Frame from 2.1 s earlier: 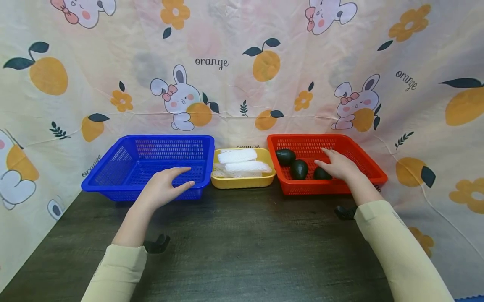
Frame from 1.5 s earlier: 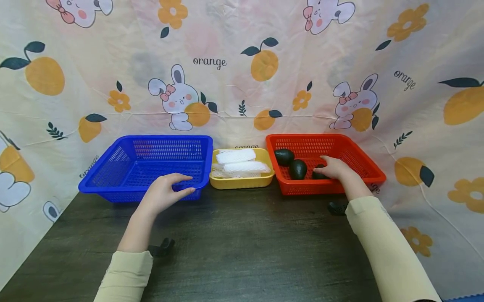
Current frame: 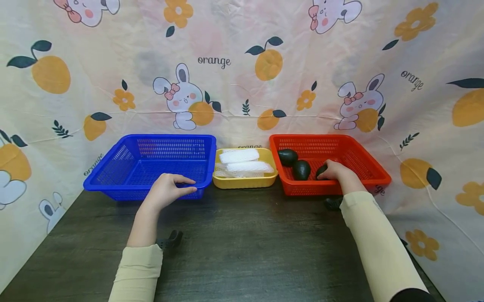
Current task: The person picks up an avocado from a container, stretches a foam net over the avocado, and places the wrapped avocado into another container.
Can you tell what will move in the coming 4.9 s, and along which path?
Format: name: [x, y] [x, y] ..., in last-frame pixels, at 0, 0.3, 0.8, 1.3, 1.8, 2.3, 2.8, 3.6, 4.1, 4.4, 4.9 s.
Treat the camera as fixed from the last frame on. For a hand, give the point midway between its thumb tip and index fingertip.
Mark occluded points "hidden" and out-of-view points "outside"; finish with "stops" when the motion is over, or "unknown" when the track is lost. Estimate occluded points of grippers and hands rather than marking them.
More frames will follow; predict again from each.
dark green avocado: [323, 173] [323, 173] [323, 172] [323, 164] [321, 158] [318, 158] [310, 162] [299, 175] [290, 187] [288, 191] [281, 201]
right hand: [320, 174] [320, 171] [319, 170] [320, 161] [318, 155] [315, 156] [308, 160] [296, 176] [289, 189] [286, 193] [278, 203]

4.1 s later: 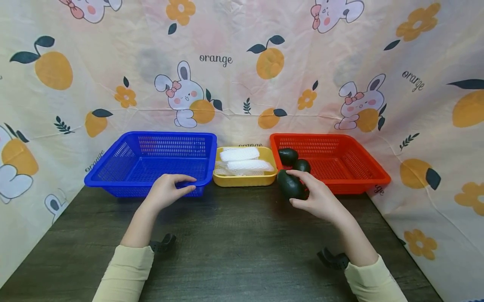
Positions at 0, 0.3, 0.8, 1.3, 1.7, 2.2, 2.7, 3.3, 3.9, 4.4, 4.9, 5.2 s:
dark green avocado: [290, 185] [288, 190] [281, 199] [277, 208] [276, 211] [275, 215] stops
left hand: [195, 185] [195, 185] [195, 185] [195, 185] [195, 185] [195, 185] [195, 185] [195, 185] [197, 177] [211, 164] [228, 164] [234, 164]
right hand: [289, 187] [286, 191] [278, 201] [273, 208] [272, 211] [271, 215] [271, 215] [270, 214] [273, 207] [273, 180] [270, 167] [265, 165]

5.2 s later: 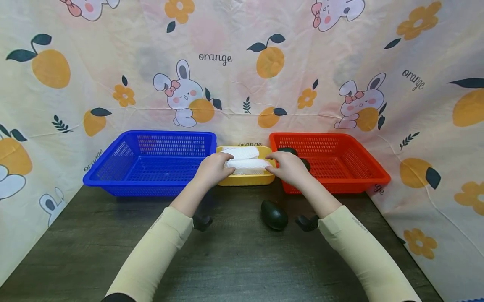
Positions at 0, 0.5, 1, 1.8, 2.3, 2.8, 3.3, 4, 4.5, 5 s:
white foam net sleeve: [247, 165] [248, 165] [249, 166] [248, 166] [247, 166] [248, 162] [248, 156] [247, 158] [243, 167] [239, 176]
left hand: [234, 164] [238, 163] [239, 165] [234, 165] [234, 165] [237, 161] [235, 154] [232, 153] [226, 159] [220, 167]
right hand: [265, 164] [262, 163] [259, 165] [260, 166] [259, 164] [261, 160] [260, 152] [263, 150] [260, 159] [257, 167]

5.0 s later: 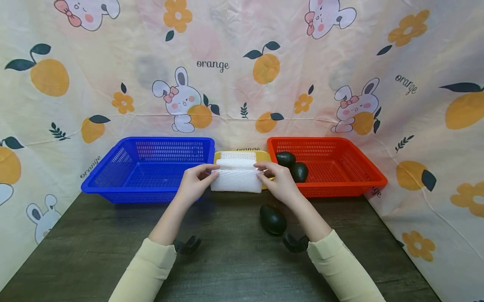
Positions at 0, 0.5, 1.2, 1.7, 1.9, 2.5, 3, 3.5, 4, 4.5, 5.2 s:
white foam net sleeve: [237, 180] [233, 194] [229, 204] [225, 198] [222, 195] [223, 197] [218, 196] [222, 201] [224, 203] [223, 200] [218, 196]
left hand: [218, 171] [220, 187] [220, 198] [215, 191] [213, 188] [214, 191] [207, 184] [217, 191] [229, 199] [226, 197] [213, 188]
right hand: [255, 172] [250, 182] [245, 190] [248, 192] [246, 197] [243, 202] [242, 205] [244, 202] [244, 200] [241, 201] [242, 206]

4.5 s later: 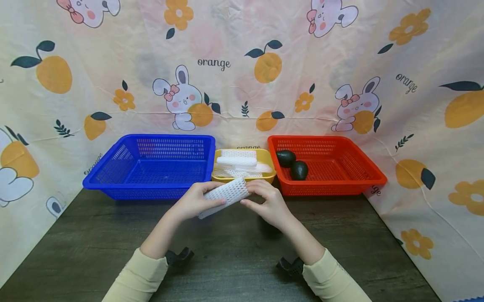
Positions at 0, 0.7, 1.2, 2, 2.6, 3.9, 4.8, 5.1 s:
left hand: [226, 194] [213, 185] [216, 186] [230, 195] [226, 200] [221, 195] stops
right hand: [241, 199] [241, 203] [239, 202] [242, 197] [242, 199] [268, 202] [271, 215] [271, 216]

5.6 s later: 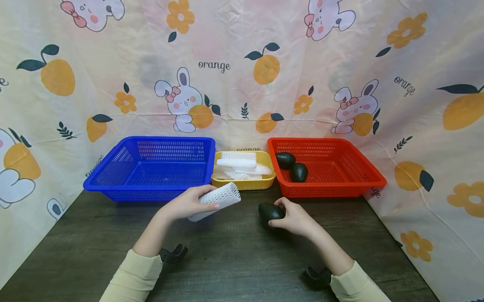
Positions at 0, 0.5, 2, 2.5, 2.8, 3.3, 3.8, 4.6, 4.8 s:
dark green avocado: [272, 215] [274, 204] [261, 190] [256, 194] [252, 196] [248, 200] [243, 201] [237, 198] [236, 198]
right hand: [271, 214] [272, 203] [260, 187] [257, 191] [254, 195] [249, 198] [246, 200] [249, 194] [249, 194]

